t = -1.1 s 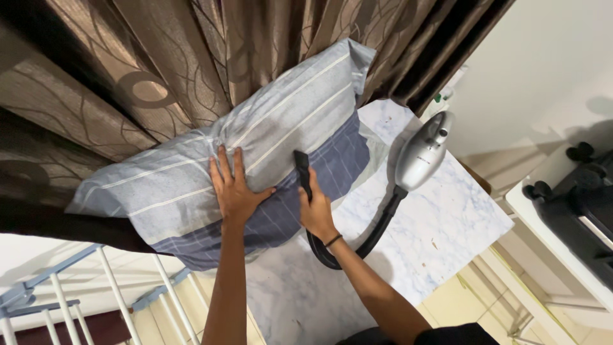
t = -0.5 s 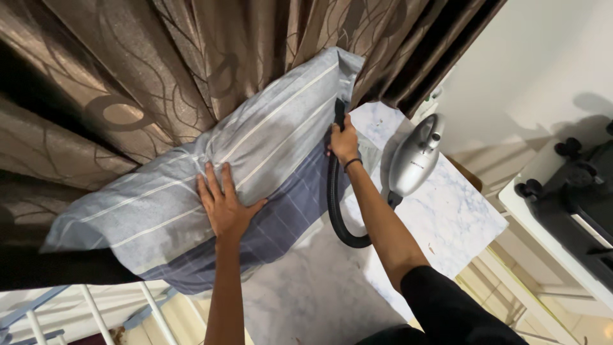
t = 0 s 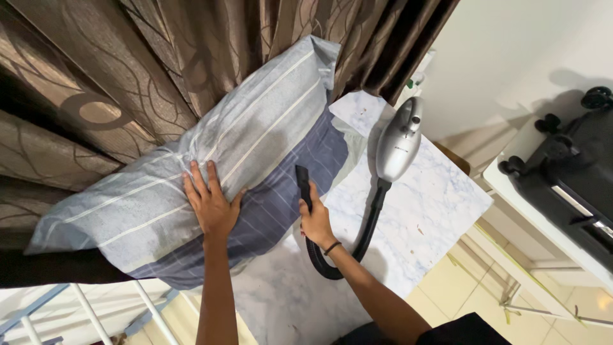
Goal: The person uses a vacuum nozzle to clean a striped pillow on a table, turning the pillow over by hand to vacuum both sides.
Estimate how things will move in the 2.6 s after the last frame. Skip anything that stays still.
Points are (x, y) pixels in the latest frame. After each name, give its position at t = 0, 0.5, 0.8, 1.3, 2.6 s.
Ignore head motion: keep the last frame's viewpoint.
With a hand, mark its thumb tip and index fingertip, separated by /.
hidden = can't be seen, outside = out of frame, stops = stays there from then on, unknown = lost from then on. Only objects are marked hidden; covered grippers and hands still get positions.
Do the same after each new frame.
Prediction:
black vacuum nozzle and hose: (305, 189) (320, 138) (321, 128) (318, 189) (339, 183)
right hand: (301, 201)/(308, 179) (317, 145)/(323, 132) (317, 130)/(321, 123) (314, 204)/(323, 185) (331, 190)/(338, 177)

